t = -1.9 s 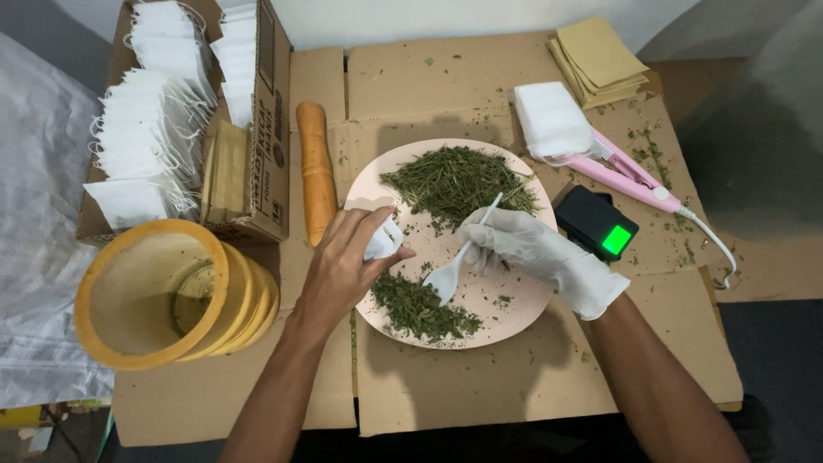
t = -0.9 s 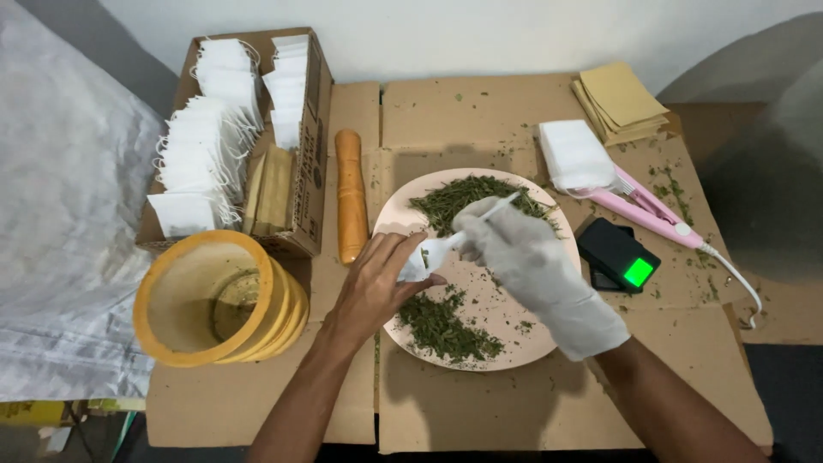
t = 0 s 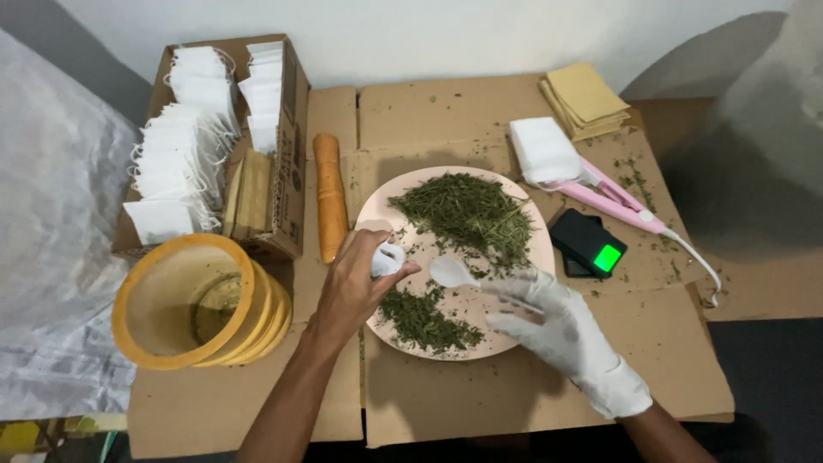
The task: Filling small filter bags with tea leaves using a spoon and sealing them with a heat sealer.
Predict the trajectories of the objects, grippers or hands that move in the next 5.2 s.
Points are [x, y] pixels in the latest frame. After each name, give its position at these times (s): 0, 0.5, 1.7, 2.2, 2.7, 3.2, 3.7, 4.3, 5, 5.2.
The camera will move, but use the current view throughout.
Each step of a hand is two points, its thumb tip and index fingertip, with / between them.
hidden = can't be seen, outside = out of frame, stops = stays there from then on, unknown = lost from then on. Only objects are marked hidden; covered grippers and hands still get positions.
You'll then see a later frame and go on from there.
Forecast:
white filter tea bag: [387, 258] [420, 260] [456, 243] [459, 235] [461, 237] [463, 229] [421, 216] [405, 232] [408, 248] [410, 250]
white plastic spoon: [473, 283] [474, 294] [474, 294] [474, 294] [474, 294] [474, 294] [474, 294] [482, 256] [491, 254] [491, 254]
left hand: [416, 267]/[392, 237] [451, 270]/[436, 240] [434, 239]/[435, 225] [433, 241]/[433, 236] [437, 249]/[439, 243] [441, 251]/[440, 236] [409, 225]/[409, 214] [397, 237]/[397, 214] [401, 248]/[407, 222] [402, 251]/[411, 225]
right hand: [491, 325]/[487, 290] [446, 319]/[451, 283] [438, 263]/[444, 238] [439, 256]/[452, 238] [451, 249]/[453, 235] [453, 264]/[447, 248] [476, 298]/[486, 282] [496, 282]/[499, 268] [495, 271]/[501, 255] [495, 271]/[499, 256]

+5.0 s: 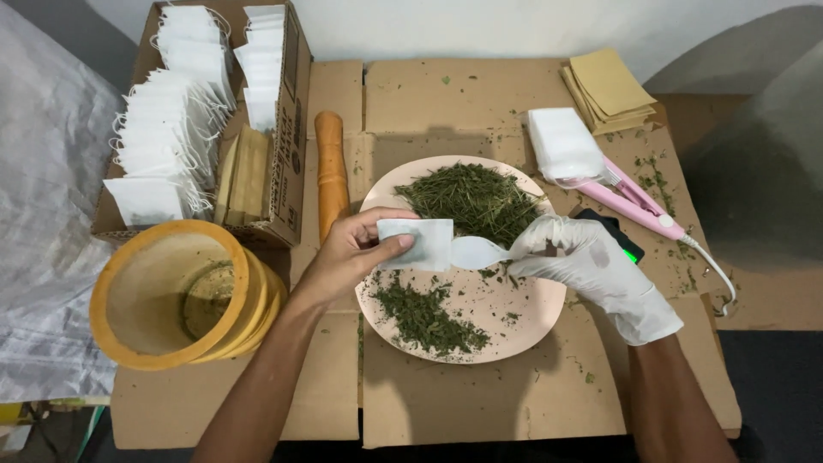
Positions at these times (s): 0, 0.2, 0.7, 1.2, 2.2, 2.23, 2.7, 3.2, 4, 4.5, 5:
white filter tea bag: [417, 244] [418, 247] [431, 272] [429, 275] [425, 276] [425, 276] [421, 273] [418, 276] [411, 234] [465, 232] [465, 223]
white plastic spoon: [504, 256] [505, 257] [474, 278] [468, 281] [478, 284] [472, 283] [481, 285] [478, 290] [474, 298] stops
left hand: [409, 245]/[416, 217] [410, 248]/[420, 220] [422, 264]/[435, 236] [424, 266]/[435, 237] [419, 267]/[428, 240] [421, 268]/[429, 241] [414, 263]/[424, 237] [414, 264]/[425, 237] [399, 232]/[399, 217] [447, 234]/[448, 226] [440, 230]/[443, 222]
right hand: [507, 274]/[514, 258] [508, 276]/[514, 259] [486, 274]/[478, 270] [473, 294]/[470, 280] [483, 298]/[481, 284] [478, 297]/[476, 284] [485, 298]/[484, 282] [489, 302]/[486, 290] [475, 301]/[483, 274] [482, 232]/[483, 226] [461, 250]/[467, 232]

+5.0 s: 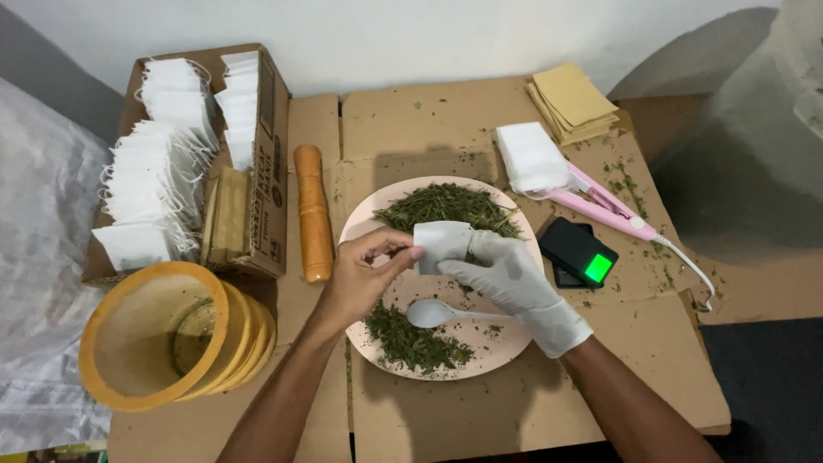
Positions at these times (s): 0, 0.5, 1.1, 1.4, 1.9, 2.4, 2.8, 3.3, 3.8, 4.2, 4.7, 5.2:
white filter tea bag: [441, 246] [452, 248] [455, 254] [459, 249] [457, 256] [452, 250] [439, 246] [441, 246] [437, 243] [444, 256] stops
left hand: [417, 255]/[420, 247] [433, 272]/[431, 254] [435, 272]/[432, 263] [430, 271]/[425, 257] [428, 273]/[427, 259] [428, 275]/[433, 265] [418, 265]/[422, 258] [425, 267]/[424, 263] [422, 267]/[424, 265] [426, 270]/[427, 270] [433, 275]/[426, 269] [424, 271]/[422, 274]
right hand: [440, 272]/[445, 253] [441, 276]/[442, 258] [440, 285]/[441, 259] [446, 281]/[446, 249] [445, 285]/[446, 258] [433, 280]/[433, 269] [449, 278]/[452, 262] [435, 280]/[445, 266] [434, 284]/[444, 266] [430, 281]/[442, 256] stops

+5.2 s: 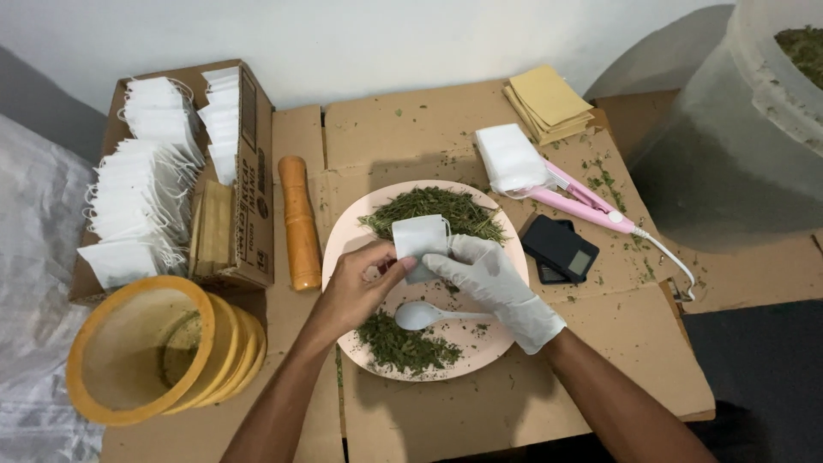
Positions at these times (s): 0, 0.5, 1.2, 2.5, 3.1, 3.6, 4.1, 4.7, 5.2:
white filter tea bag: [422, 247] [432, 258] [419, 251] [433, 262] [441, 257] [563, 219] [572, 221] stops
left hand: [408, 266]/[407, 269] [414, 272]/[416, 278] [402, 258]/[405, 267] [418, 279]/[419, 281] [414, 270]/[419, 268] [418, 247]/[424, 236] stops
right hand: [424, 266]/[426, 253] [443, 239]/[444, 229] [578, 243]/[581, 224] [446, 248]/[447, 235] [449, 242]/[452, 235] [575, 202]/[587, 210] [611, 206]/[628, 204] [601, 208]/[613, 201] [596, 215]/[610, 193]

